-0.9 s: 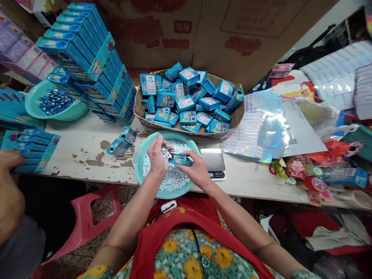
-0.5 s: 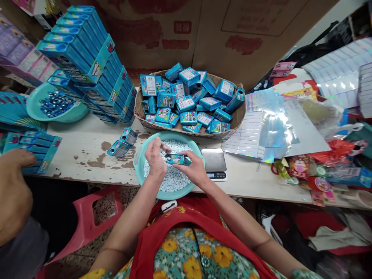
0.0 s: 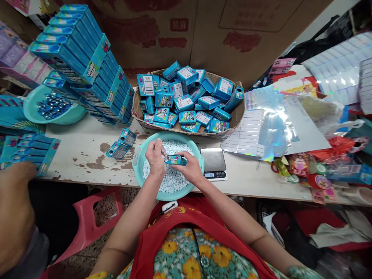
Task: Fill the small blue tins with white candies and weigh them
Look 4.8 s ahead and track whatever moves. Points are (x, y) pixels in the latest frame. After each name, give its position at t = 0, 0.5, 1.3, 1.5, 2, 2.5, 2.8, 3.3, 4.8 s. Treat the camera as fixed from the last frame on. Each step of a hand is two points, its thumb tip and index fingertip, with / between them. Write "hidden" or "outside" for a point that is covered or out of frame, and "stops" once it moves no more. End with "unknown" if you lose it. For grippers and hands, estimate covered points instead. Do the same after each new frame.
small blue tin: (175, 160) (180, 161) (219, 153) stops
small blue tin: (187, 117) (187, 117) (187, 117) (190, 116) (191, 109) (182, 154) (175, 169) (187, 169) (178, 164)
left hand: (159, 139)/(161, 148) (167, 137)/(168, 144) (173, 128)/(172, 125) (185, 123)/(191, 112) (189, 117)/(187, 109) (177, 160)/(174, 147) (163, 157)/(161, 152) unknown
right hand: (171, 165)/(174, 156) (177, 165)/(180, 155) (222, 157)/(228, 150) (220, 155)/(226, 150) (234, 158)/(243, 150) (194, 160)/(199, 147) (178, 174)/(179, 167) (185, 172)/(190, 165) (177, 168)/(178, 159)

